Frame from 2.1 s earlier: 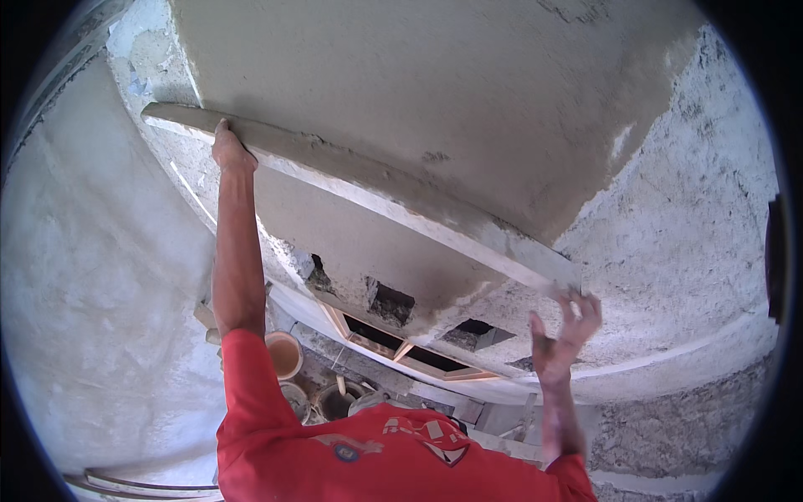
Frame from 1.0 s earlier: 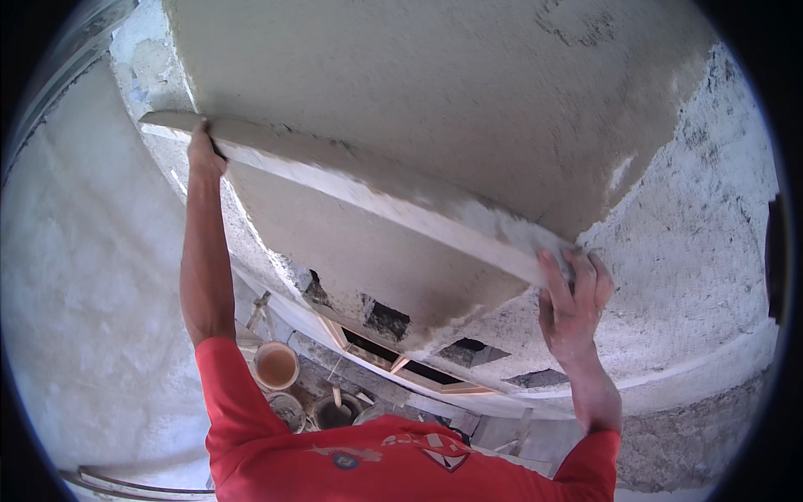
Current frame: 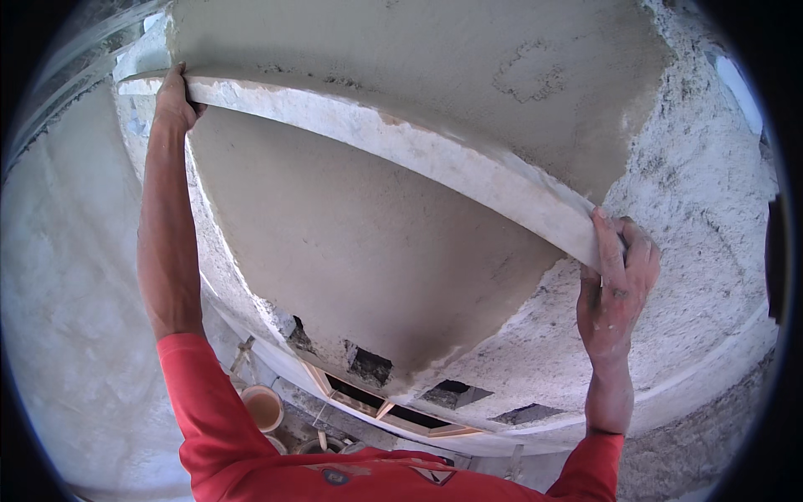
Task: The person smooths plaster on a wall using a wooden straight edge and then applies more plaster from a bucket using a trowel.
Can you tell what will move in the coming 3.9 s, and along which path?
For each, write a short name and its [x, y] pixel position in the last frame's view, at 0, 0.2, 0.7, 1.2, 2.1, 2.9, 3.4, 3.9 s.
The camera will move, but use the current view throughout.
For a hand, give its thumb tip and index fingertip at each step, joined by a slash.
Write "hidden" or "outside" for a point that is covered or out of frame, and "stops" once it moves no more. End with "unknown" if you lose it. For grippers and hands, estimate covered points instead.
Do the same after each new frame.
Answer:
long wooden straight edge: [364, 129] [395, 151] [460, 64] [416, 2] outside [425, 91] [407, 224] [410, 78]
left hand: [184, 63]/[194, 72] [210, 78]/[223, 86] [244, 21]/[259, 34] [185, 23]/[202, 32] [185, 4]/[206, 8] [199, 44]/[219, 53] [246, 140]/[269, 152] [174, 43]/[189, 50]
right hand: [596, 263]/[594, 212] [632, 282]/[638, 246] [718, 253]/[731, 217] [676, 136]/[672, 68] [697, 157]/[706, 110] [659, 248]/[669, 216] [614, 349]/[618, 332] [616, 216]/[611, 164]

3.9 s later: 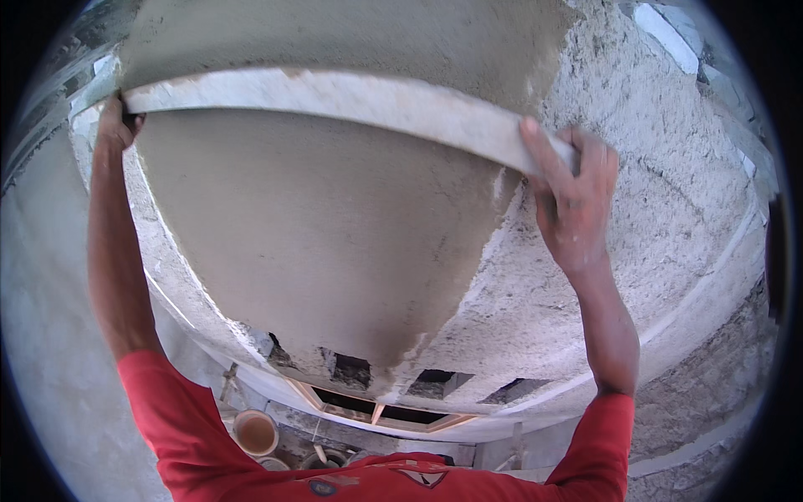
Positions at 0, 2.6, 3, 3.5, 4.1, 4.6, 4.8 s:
long wooden straight edge: [326, 94] [278, 108] [307, 268] [317, 316] [291, 278] [316, 343] [334, 354]
left hand: [121, 90]/[136, 95] [143, 98]/[158, 106] [205, 218]/[221, 225] [262, 292]/[274, 298] [190, 232]/[205, 238] [265, 324]/[276, 332] [289, 339]/[296, 346]
right hand: [539, 182]/[515, 133] [570, 192]/[567, 155] [530, 327]/[520, 314] [515, 373]/[507, 355] [458, 344]/[459, 322] [486, 383]/[475, 370] [497, 390]/[486, 377]

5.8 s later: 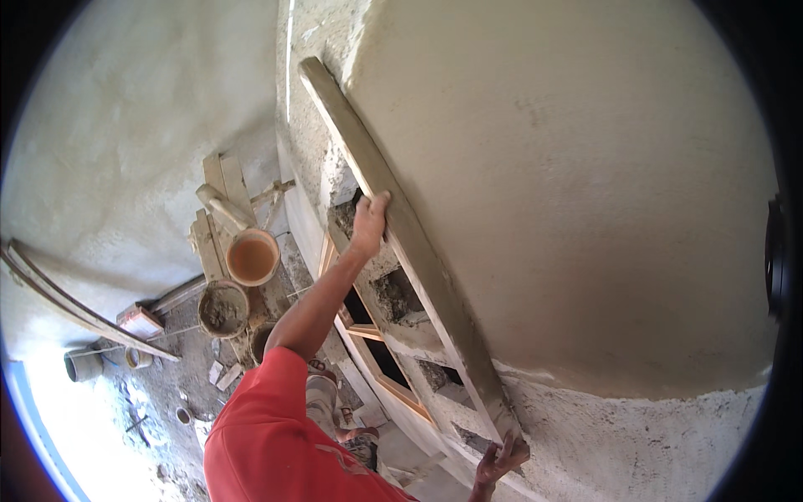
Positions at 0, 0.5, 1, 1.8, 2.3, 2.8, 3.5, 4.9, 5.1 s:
long wooden straight edge: [417, 257] [542, 122] [570, 217] [715, 159] hidden hidden hidden [713, 133] [624, 168]
left hand: [384, 192]/[385, 201] outside [488, 36]/[483, 74] outside unknown
right hand: [496, 448]/[511, 432] [590, 406]/[621, 386] [600, 484]/[623, 474] [683, 474]/[704, 469] unknown

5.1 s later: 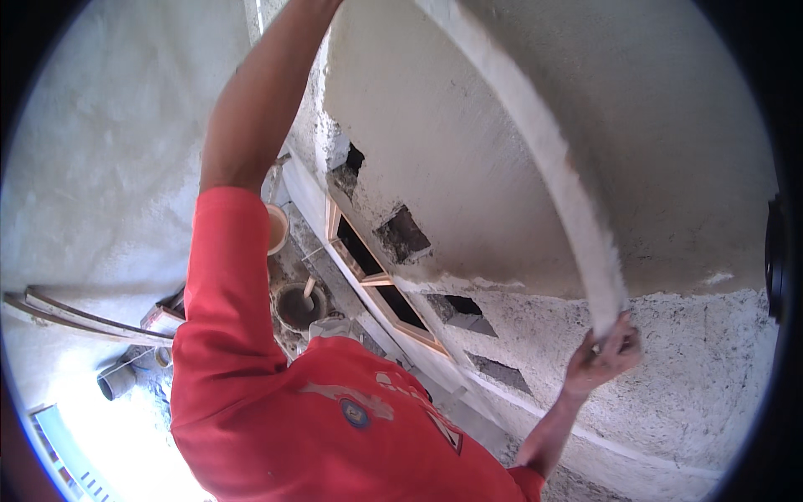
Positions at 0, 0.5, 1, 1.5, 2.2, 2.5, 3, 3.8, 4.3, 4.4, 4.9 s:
long wooden straight edge: [533, 119] [434, 213] [409, 281] [355, 334] [249, 395] [239, 404] [255, 434] [261, 407] [268, 409] [269, 413] [237, 448]
trowel with wooden handle: [307, 294] [307, 294] [307, 294] [307, 294] [307, 294] [307, 294] [307, 294] [307, 294] [308, 302] [310, 308] [321, 305]
left hand: outside [381, 127]/[381, 141] [380, 240]/[380, 246] [337, 334]/[341, 329] [210, 414]/[207, 398] [187, 444]/[185, 419] [221, 497]/[206, 477] [238, 501]/[233, 492] [241, 486]/[229, 472] [242, 484]/[232, 475] [251, 427]/[243, 422]
right hand: [600, 327]/[623, 318] [515, 368]/[523, 352] [521, 411]/[537, 402] [522, 406]/[509, 401] [448, 336]/[439, 337] [411, 303]/[406, 310] [346, 268]/[349, 276] [317, 296]/[317, 275] [311, 294]/[317, 286] [313, 309]/[319, 305] [341, 314]/[342, 309]

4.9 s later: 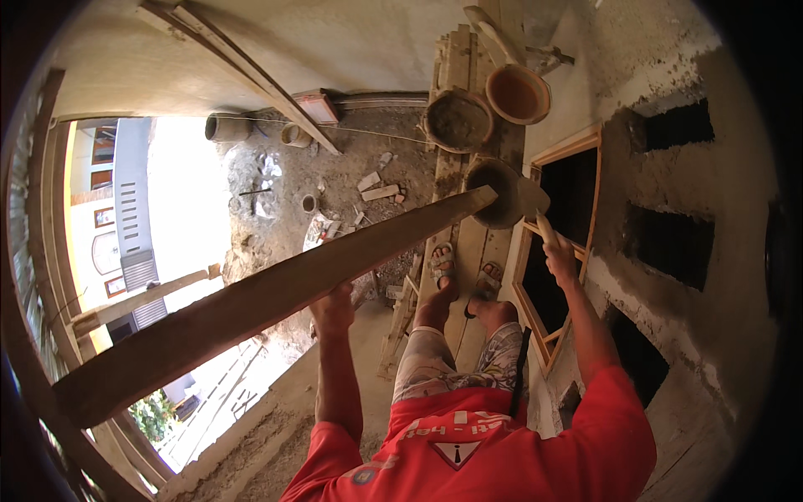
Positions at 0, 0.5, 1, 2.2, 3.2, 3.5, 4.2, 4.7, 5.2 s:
long wooden straight edge: [301, 282] [294, 285] [375, 248] [262, 330] [149, 223] hidden hidden hidden hidden
trowel with wooden handle: [538, 213] [540, 250] [349, 486] [495, 221] [581, 155] [626, 117] hidden hidden [657, 326]
left hand: [350, 273]/[344, 258] [447, 253]/[442, 233] [475, 255]/[472, 236] [356, 318]/[333, 285] [509, 295]/[505, 181] unknown
right hand: [549, 243]/[552, 239] [538, 391]/[562, 323] outside [505, 259]/[506, 231] [523, 270]/[563, 201] [519, 241]/[560, 193] unknown

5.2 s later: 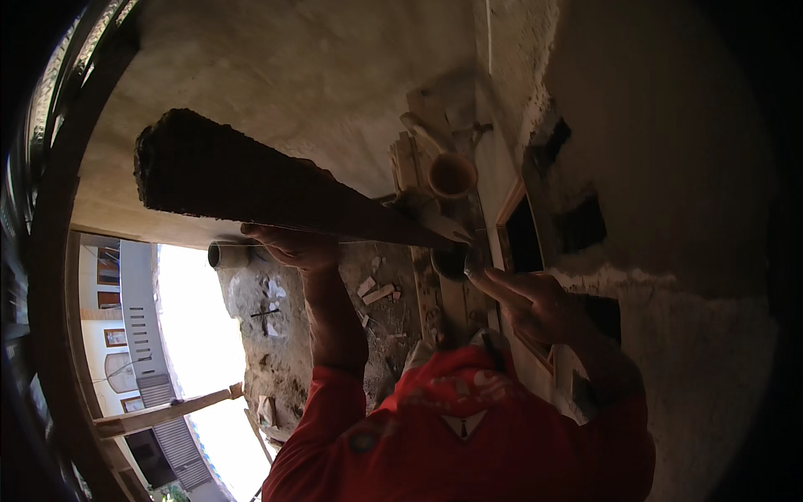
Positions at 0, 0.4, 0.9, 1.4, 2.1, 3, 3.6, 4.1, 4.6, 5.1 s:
long wooden straight edge: [295, 198] [259, 233] [281, 294] [268, 335] [364, 296] [624, 476] outside [537, 484] [557, 494] [547, 486]
trowel with wooden handle: [452, 238] [456, 251] [470, 243] [467, 256] [509, 312] [441, 446] [404, 457] [425, 476] hidden hidden
left hand: [248, 219]/[267, 187] [134, 267]/[185, 189] [61, 340]/[86, 258] [68, 388]/[75, 334] [278, 341]/[381, 248] [618, 484]/[630, 458] outside [576, 497]/[577, 491] outside/[584, 492] [554, 404]/[548, 389]
right hand: [511, 310]/[491, 268] [486, 284]/[469, 258] [476, 266]/[467, 248] [472, 278]/[476, 254] [505, 344]/[518, 320] [424, 438]/[433, 440] [395, 449]/[397, 452] [430, 471]/[433, 470] [470, 486]/[471, 485] [500, 469]/[499, 470]

